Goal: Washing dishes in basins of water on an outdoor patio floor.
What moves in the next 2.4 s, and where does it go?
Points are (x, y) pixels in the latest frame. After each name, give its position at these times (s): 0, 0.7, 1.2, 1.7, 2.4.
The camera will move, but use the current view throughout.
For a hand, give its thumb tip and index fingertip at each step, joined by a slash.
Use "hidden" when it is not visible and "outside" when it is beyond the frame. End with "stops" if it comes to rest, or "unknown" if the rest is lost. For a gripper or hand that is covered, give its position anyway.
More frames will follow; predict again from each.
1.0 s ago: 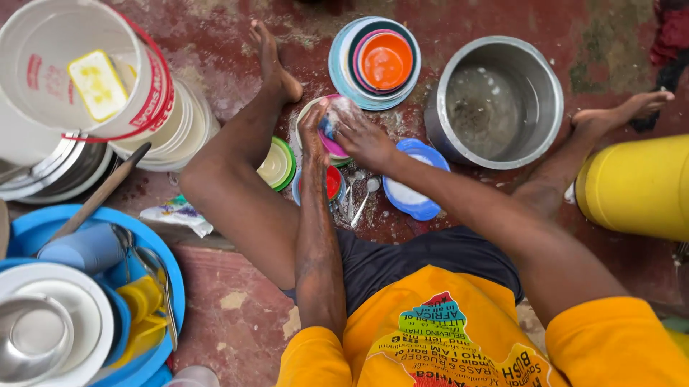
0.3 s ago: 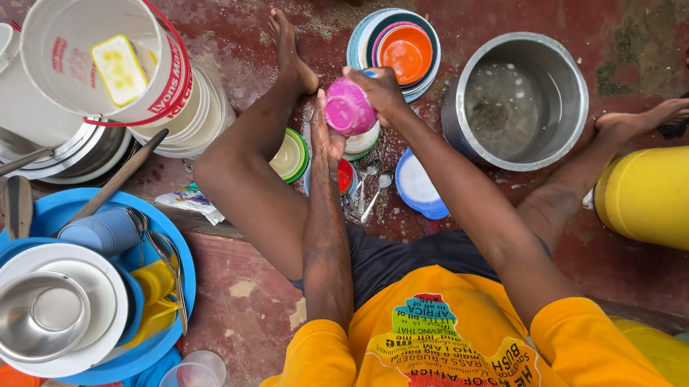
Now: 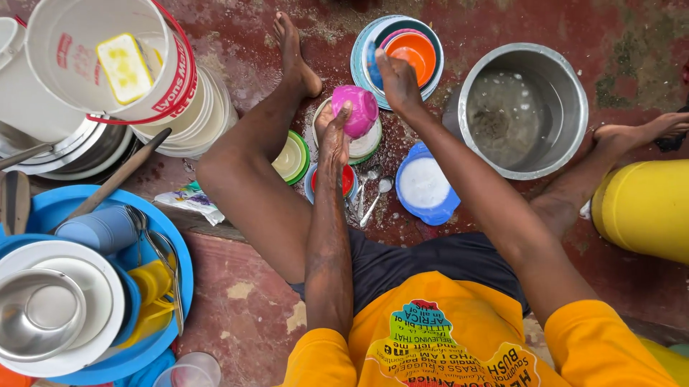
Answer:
pink plastic cup: (354, 111) (377, 105) (372, 120) (371, 102) (355, 103)
blue scrubbing cloth: (374, 65) (376, 82) (357, 103) (394, 113) (378, 112)
left hand: (347, 103)/(343, 94) (378, 120)/(373, 94) (384, 131)/(382, 110) (376, 127)/(371, 101) (363, 109)/(353, 91)
right hand: (373, 67)/(374, 80) (371, 72)/(367, 84) (358, 96)/(361, 94) (398, 83)/(374, 84) (381, 97)/(381, 95)

